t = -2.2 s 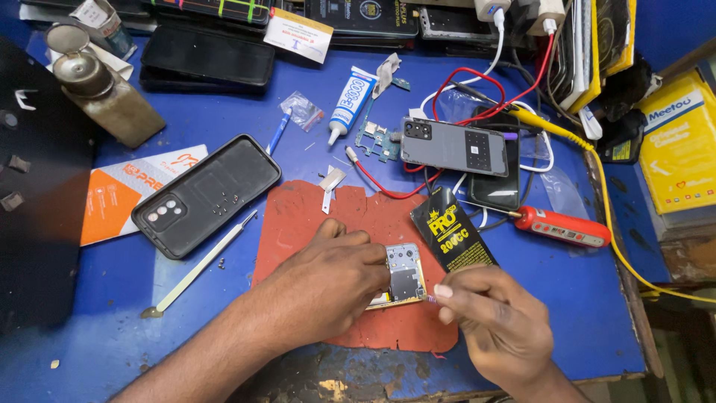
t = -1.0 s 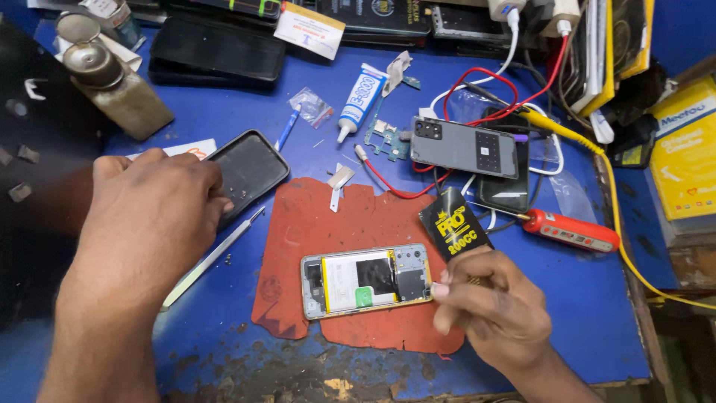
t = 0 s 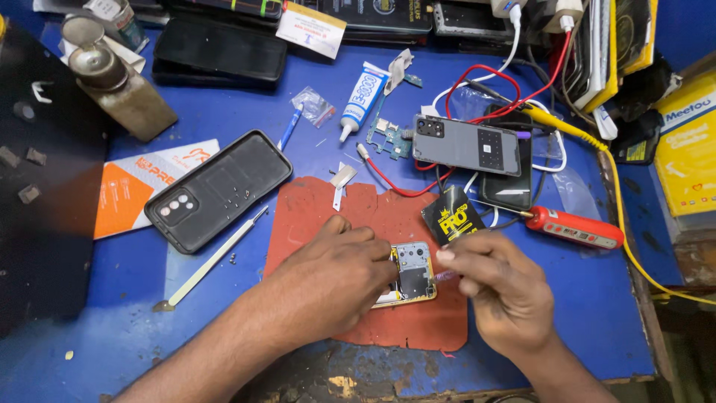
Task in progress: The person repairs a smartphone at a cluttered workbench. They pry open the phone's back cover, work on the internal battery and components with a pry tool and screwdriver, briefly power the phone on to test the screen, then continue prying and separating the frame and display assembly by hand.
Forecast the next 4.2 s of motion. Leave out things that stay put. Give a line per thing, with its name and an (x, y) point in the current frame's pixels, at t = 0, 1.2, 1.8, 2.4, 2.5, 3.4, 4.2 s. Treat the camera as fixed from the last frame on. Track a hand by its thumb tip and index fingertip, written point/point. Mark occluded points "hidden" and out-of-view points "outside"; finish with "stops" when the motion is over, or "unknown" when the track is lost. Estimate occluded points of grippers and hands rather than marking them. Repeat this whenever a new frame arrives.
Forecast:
smartphone with back cover removed: (401, 276) (408, 274) (369, 277) (369, 277) (369, 277) (402, 275) (398, 275)
purple precision screwdriver: (446, 276) (451, 282) (459, 260) (439, 263) (438, 261) (439, 266) (445, 257)
left hand: (370, 290)/(379, 286) (392, 299)/(392, 286) (235, 192)/(222, 191) (223, 189)/(205, 185) (216, 168)/(204, 171) (363, 288)/(381, 278) (365, 285)/(378, 278)
right hand: (465, 275)/(447, 260) (470, 282)/(468, 261) (461, 258)/(467, 227) (456, 258)/(452, 251) (456, 258)/(445, 250) (452, 264)/(441, 251) (456, 264)/(446, 230)

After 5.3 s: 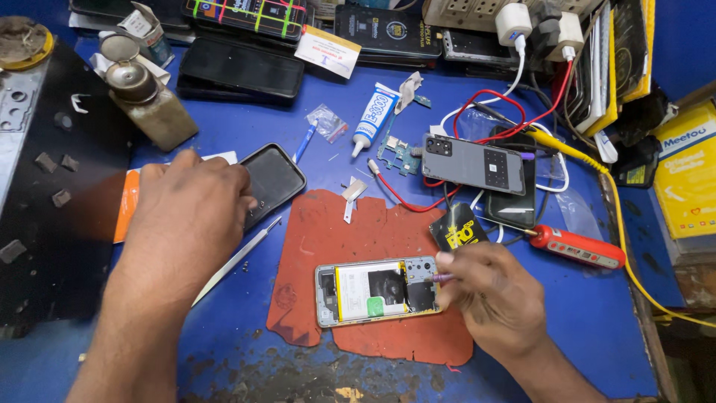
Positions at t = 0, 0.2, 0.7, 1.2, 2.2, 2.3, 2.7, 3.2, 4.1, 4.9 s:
purple precision screwdriver: (442, 278) (439, 275) (429, 278) (433, 277) hidden hidden hidden (435, 270) (428, 273) (440, 275)
left hand: (250, 204)/(239, 196) (258, 210)/(243, 202) (324, 229)/(321, 226) (339, 242)/(337, 238) (434, 298)/(440, 288) (433, 297)/(431, 289) (440, 297)/(420, 266) (370, 227)/(369, 218) (380, 239)/(376, 233) (392, 260)/(388, 255)
right hand: (445, 281)/(444, 256) (444, 282)/(443, 272) (440, 284)/(434, 275) (439, 278)/(435, 266) (437, 280)/(437, 274) (438, 278)/(437, 279) (445, 280)/(432, 271) (454, 278)/(430, 254) (452, 283)/(427, 271) (462, 282)/(443, 254)

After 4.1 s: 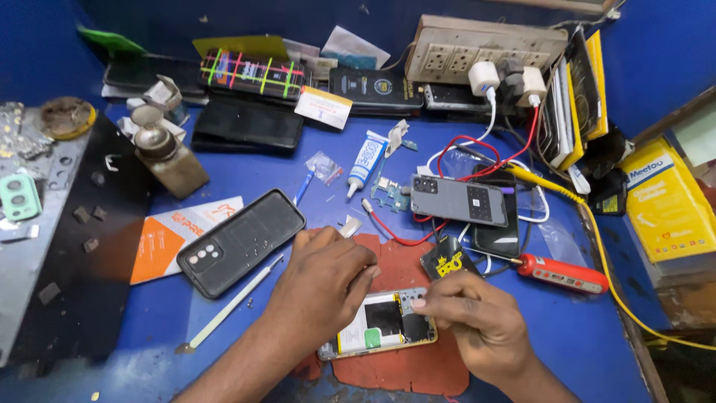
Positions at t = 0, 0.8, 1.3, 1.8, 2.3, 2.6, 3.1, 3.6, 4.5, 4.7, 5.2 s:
purple precision screwdriver: (421, 305) (427, 307) (432, 304) (417, 304) (403, 303) (395, 303) (407, 302) (409, 304) (411, 304) (409, 307) (487, 286)
left hand: (374, 273)/(370, 268) (386, 293)/(382, 289) (302, 262)/(317, 256) (254, 234)/(237, 225) (315, 254)/(316, 250) (327, 259)/(333, 249) (329, 260)/(332, 253) (330, 261)/(333, 253) (332, 260)/(333, 256) (345, 277)/(345, 271) (321, 264)/(325, 257)
right hand: (445, 314)/(419, 302) (455, 313)/(433, 286) (439, 303)/(438, 271) (412, 332)/(411, 301) (427, 305)/(403, 298) (422, 306)/(407, 290) (431, 306)/(418, 284) (432, 310)/(418, 288) (439, 307)/(422, 277) (434, 309)/(420, 283) (503, 290)/(527, 255)

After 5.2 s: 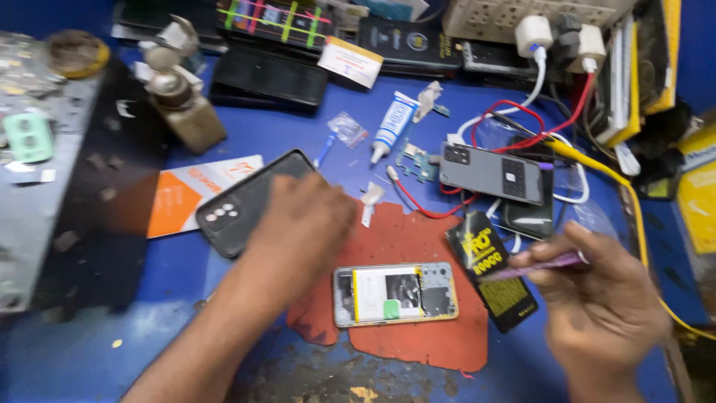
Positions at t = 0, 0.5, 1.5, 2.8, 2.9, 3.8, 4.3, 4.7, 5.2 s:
smartphone with back cover removed: (395, 293) (395, 293) (392, 231) (378, 221) (378, 219) (354, 187) (246, 275) (232, 270) (113, 262)
purple precision screwdriver: (535, 266) (502, 285) hidden (511, 298) stops
left hand: (342, 231)/(346, 224) (256, 173)/(248, 170) (370, 238)/(358, 243) (57, 349)/(111, 307) (45, 352)/(101, 309) outside outside outside outside
right hand: (538, 271)/(573, 236) (502, 296)/(497, 269) (458, 296)/(460, 257) (376, 273)/(376, 203) (376, 281)/(382, 201) (361, 214)/(353, 177) (261, 282)/(236, 254) (241, 285)/(226, 256) (119, 287)/(119, 235)

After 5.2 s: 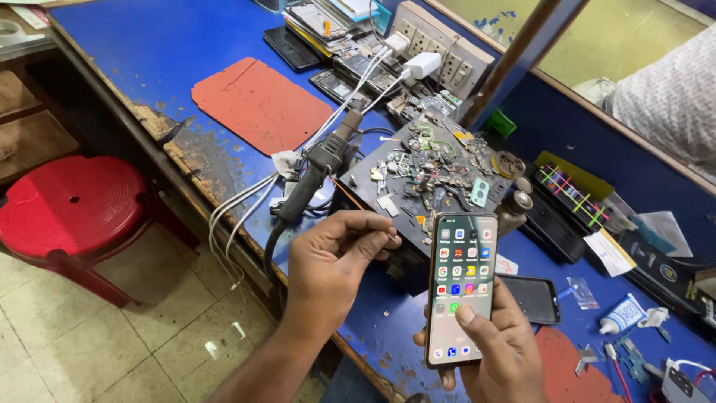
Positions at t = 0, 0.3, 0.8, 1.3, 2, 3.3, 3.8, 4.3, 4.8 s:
smartphone with back cover removed: (462, 290) (434, 286) (422, 278) (418, 278) (415, 279) outside outside outside outside
SIM ejector pin on an orange cord: (394, 238) (396, 233) (387, 228) (384, 228) (380, 230) hidden hidden hidden hidden
SIM tray with red and white card: hidden hidden hidden hidden hidden hidden (577, 379) (566, 370) (552, 335)
left hand: (384, 234)/(389, 224) (381, 230)/(382, 221) (373, 227)/(373, 217) (370, 228)/(369, 217) (373, 240)/(373, 230) (546, 360)/(545, 360) (581, 379)/(578, 368) (558, 369)/(569, 359) (538, 329)/(549, 322)
right hand: (469, 310)/(459, 274) (442, 300)/(427, 265) (430, 289)/(413, 256) (425, 290)/(408, 256) (408, 299)/(417, 262) outside outside outside outside

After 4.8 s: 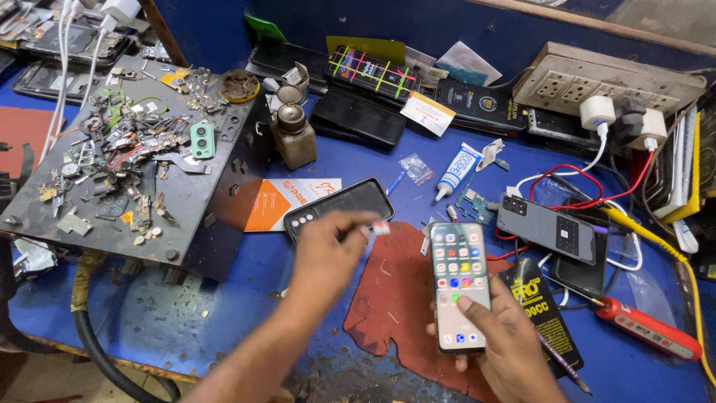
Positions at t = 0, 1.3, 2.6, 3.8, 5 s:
smartphone with back cover removed: (460, 285) (442, 308) stops
SIM tray with red and white card: (380, 227) (366, 203) stops
left hand: (365, 229)/(375, 215) (452, 306)/(411, 239) (445, 311)/(407, 252) (455, 333)/(421, 262) (474, 333)/(434, 278)
right hand: (463, 297)/(459, 265) (464, 369)/(479, 308) (483, 375)/(498, 322) (479, 352)/(482, 340) (464, 317)/(472, 295)

